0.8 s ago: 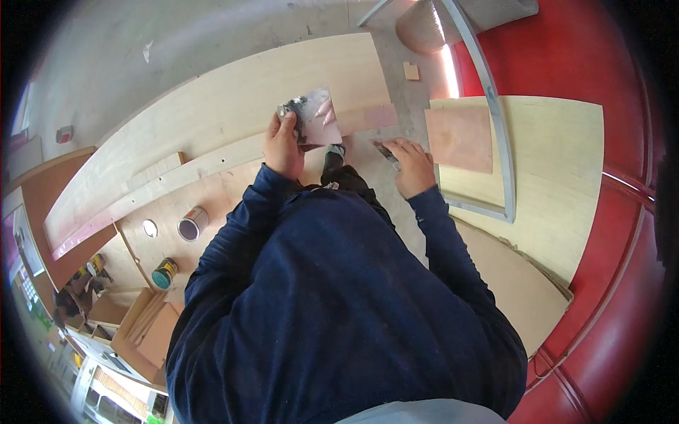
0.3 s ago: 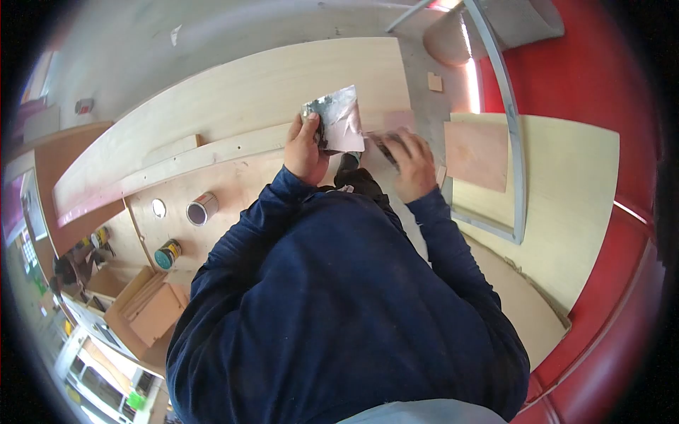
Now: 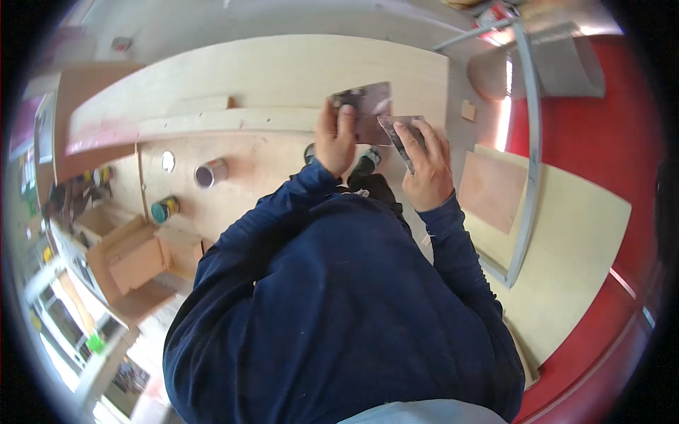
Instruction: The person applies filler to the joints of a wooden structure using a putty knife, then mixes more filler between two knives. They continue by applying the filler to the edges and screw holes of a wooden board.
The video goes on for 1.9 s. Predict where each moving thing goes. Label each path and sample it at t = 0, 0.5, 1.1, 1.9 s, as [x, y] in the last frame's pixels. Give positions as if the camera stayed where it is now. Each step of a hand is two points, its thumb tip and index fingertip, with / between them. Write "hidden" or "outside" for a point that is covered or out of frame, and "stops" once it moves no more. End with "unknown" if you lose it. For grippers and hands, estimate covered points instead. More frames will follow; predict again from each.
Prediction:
wide metal putty knife with pink filler: [363, 112] [222, 88] [188, 105] [207, 121]
dark metal putty knife: [401, 137] [337, 151] [282, 131] [224, 140]
left hand: [346, 106]/[350, 97] [202, 97]/[201, 88] [172, 112]/[175, 103] [191, 121]/[199, 112]
right hand: [419, 162]/[403, 126] [357, 164]/[338, 144] [283, 149]/[275, 128] [234, 153]/[222, 128]

